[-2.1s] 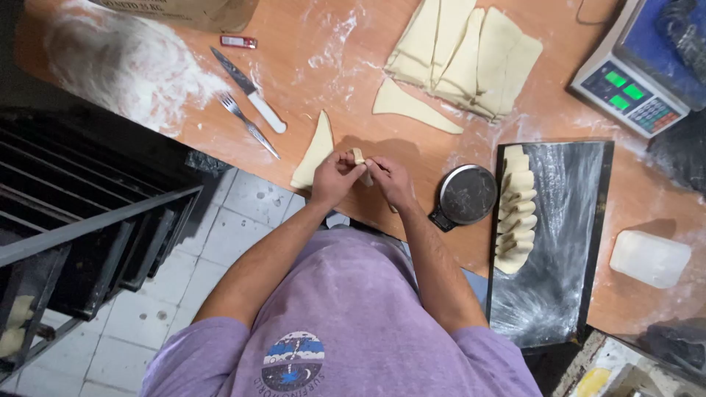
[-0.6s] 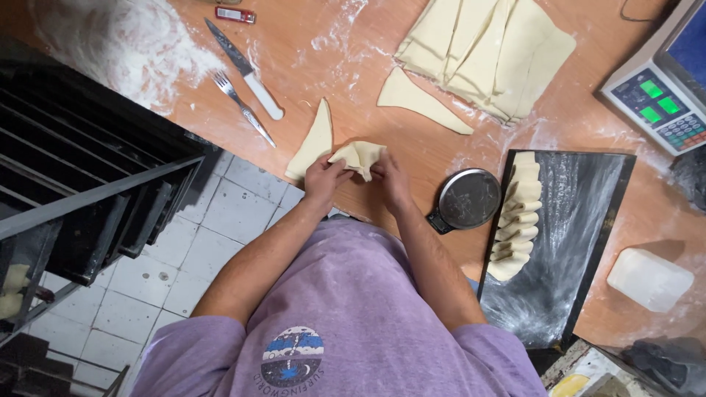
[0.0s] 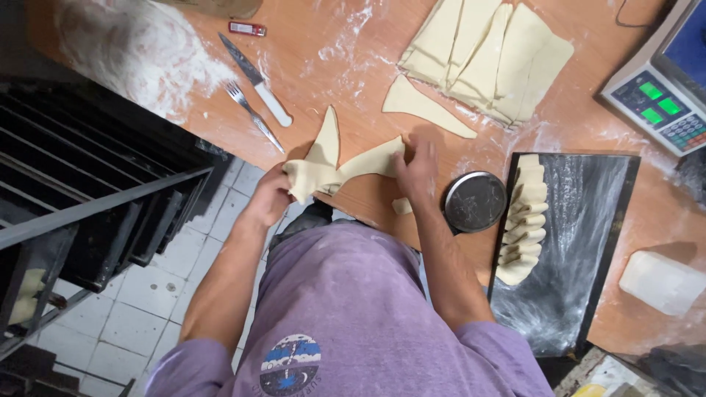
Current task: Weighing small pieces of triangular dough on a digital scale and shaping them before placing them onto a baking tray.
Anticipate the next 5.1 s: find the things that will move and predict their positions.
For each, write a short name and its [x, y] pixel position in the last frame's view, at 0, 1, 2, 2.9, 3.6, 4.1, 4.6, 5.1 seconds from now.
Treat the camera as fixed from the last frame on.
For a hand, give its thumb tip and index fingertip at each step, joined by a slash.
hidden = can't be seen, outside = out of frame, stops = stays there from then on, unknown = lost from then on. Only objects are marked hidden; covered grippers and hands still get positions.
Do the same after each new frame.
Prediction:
pale dough triangle: [309, 178] [509, 237] [475, 195] [475, 195] [475, 195] [475, 195] [486, 196] [485, 200]
small dough scrap: [403, 206] hidden [423, 215] [484, 201] [484, 201] [484, 201] [482, 204] [469, 208]
left hand: [294, 181]/[305, 158] [524, 200]/[510, 192] [415, 223]/[426, 209] [389, 254]/[388, 244] [442, 263]/[436, 252] [454, 257]/[450, 247] [483, 216]/[488, 209] [476, 209]/[473, 203]
right hand: [398, 149]/[412, 134] [537, 283]/[533, 284] [471, 255]/[471, 242] [469, 257]/[479, 248] [499, 285]/[499, 276] [504, 277]/[505, 268] [500, 229]/[514, 217] [495, 215]/[499, 208]

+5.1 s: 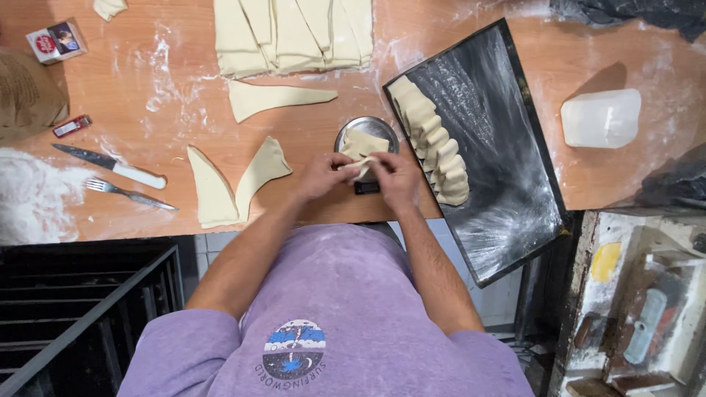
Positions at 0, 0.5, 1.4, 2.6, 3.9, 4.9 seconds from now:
pale dough triangle: [364, 146] [364, 146] [364, 146] [391, 150] [387, 158] [465, 216]
small dough scrap: [362, 165] [370, 151] [382, 156] hidden hidden hidden
tiny dough bit: hidden [410, 168] hidden hidden hidden [317, 189]
left hand: [354, 166]/[354, 162] [373, 157]/[375, 141] [329, 208]/[330, 201] [377, 148]/[366, 143] [369, 182]/[374, 159] [488, 210]/[482, 198]
right hand: [371, 163]/[373, 153] [414, 178]/[421, 163] [412, 218]/[412, 209] [434, 167]/[431, 158] [415, 179]/[427, 173] [507, 227]/[504, 208]

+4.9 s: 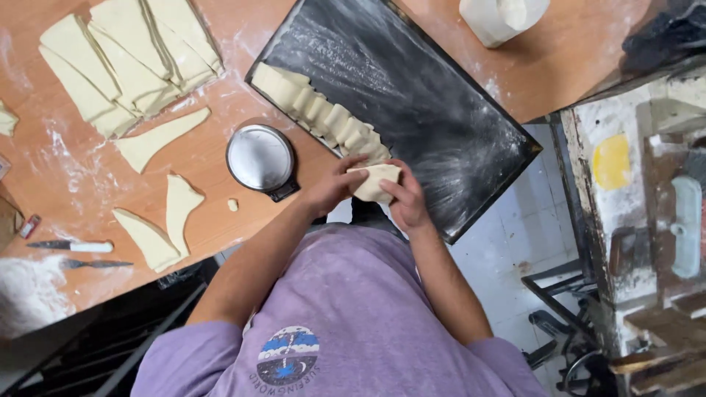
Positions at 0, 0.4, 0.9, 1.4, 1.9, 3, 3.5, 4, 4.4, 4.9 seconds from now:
pale dough triangle: [374, 181] [378, 164] stops
pale dough triangle: [148, 239] [148, 239] [148, 239] [148, 239] [146, 245] [209, 203] [246, 166] [244, 171] stops
tiny dough bit: [233, 205] [233, 205] [233, 205] [233, 205] [233, 205] hidden hidden [271, 200] hidden hidden
left hand: [363, 171]/[369, 158] [379, 156]/[372, 136] [213, 207]/[210, 201] [130, 296]/[131, 290] [116, 296]/[114, 295] [141, 198]/[144, 192] [209, 166]/[203, 167] [246, 215]/[240, 206] [185, 221]/[181, 215] [161, 141]/[156, 122]
right hand: [386, 183]/[385, 162] [386, 173]/[400, 154] [312, 178]/[328, 175] [125, 202]/[123, 187] [126, 284]/[122, 276] [197, 227]/[207, 221] [254, 172]/[270, 178] [253, 214]/[255, 203] [223, 202]/[202, 172] [232, 245]/[229, 228]

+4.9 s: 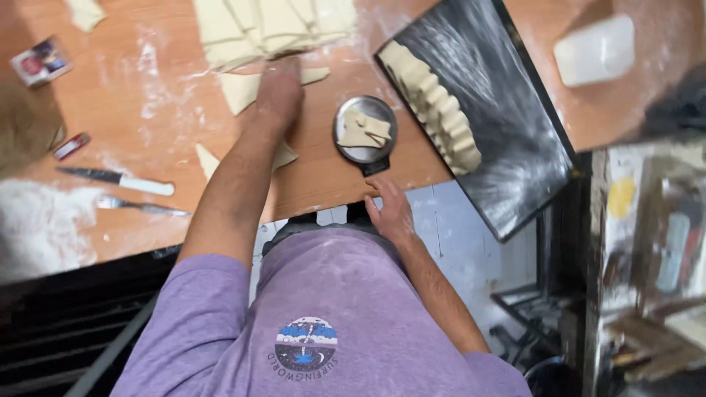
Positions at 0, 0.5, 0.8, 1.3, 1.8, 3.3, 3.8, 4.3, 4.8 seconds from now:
long narrow dough triangle: [254, 88] [315, 90] [371, 120] [317, 168] [332, 172] [337, 196] [350, 202] [326, 207] [323, 178]
left hand: [301, 81]/[303, 60] [305, 77]/[310, 67] [384, 134]/[384, 125] [344, 168]/[335, 156] [332, 186]/[321, 163] [346, 211]/[341, 207] [366, 207]/[361, 207] [354, 211]/[342, 203] [339, 176]/[330, 176]
right hand: [367, 198]/[370, 180] [391, 166]/[391, 149] [386, 138]/[379, 115] [385, 120]/[383, 102] [349, 145]/[346, 130] [353, 215]/[348, 205] [376, 217]/[371, 203] [391, 156]/[386, 133] [415, 144]/[414, 130]

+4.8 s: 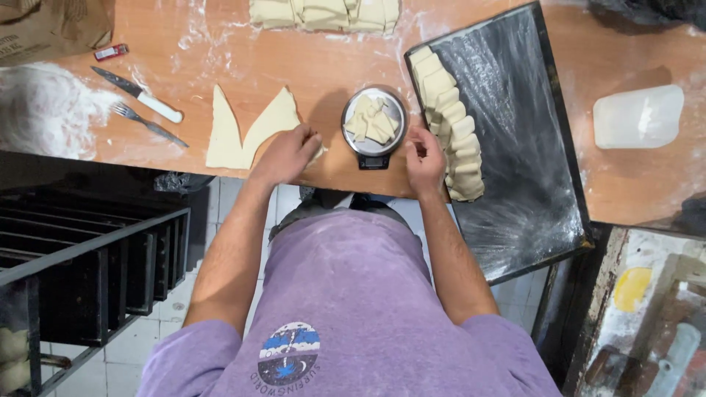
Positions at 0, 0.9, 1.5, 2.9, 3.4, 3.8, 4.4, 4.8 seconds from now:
pale dough triangle: [371, 120] [371, 120] [379, 115] [388, 128] [393, 138] [435, 195] [471, 189] [471, 205]
left hand: [319, 140]/[313, 140] [334, 161]/[333, 153] [361, 127]/[362, 114] [368, 142]/[383, 110] [358, 116]/[358, 106] [454, 157]/[446, 175] [498, 189]/[505, 166] [290, 166]/[286, 157]
right hand: [410, 141]/[414, 127] [399, 133]/[406, 118] [400, 123]/[400, 113] [406, 149]/[416, 145] [428, 156]/[431, 153] [452, 191]/[461, 185] [489, 205]/[509, 196] [374, 161]/[380, 157]

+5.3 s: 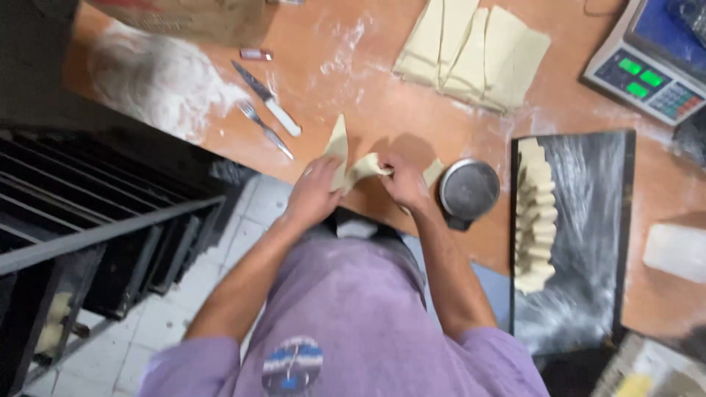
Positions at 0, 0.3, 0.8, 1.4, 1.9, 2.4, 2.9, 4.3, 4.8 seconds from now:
curved dough triangle: [366, 168] [391, 190] [448, 207] [466, 185] stops
long narrow dough triangle: [432, 172] [432, 172] [432, 172] [434, 181] [415, 238] [389, 267] [369, 264] [444, 279] [402, 184]
left hand: [341, 188]/[339, 158] [398, 190]/[403, 180] [473, 165]/[448, 172] [448, 194]/[443, 178] [433, 249]/[438, 236] [400, 287]/[405, 263] [378, 286]/[386, 278] [470, 292]/[458, 284] [456, 206]/[451, 193]
right hand: [382, 172]/[385, 162] [403, 185]/[411, 169] [485, 247]/[474, 252] [508, 226]/[508, 236] [453, 244]/[453, 222] [405, 277]/[407, 259] [476, 217]/[486, 210] [471, 286]/[469, 279] [492, 217]/[502, 201]

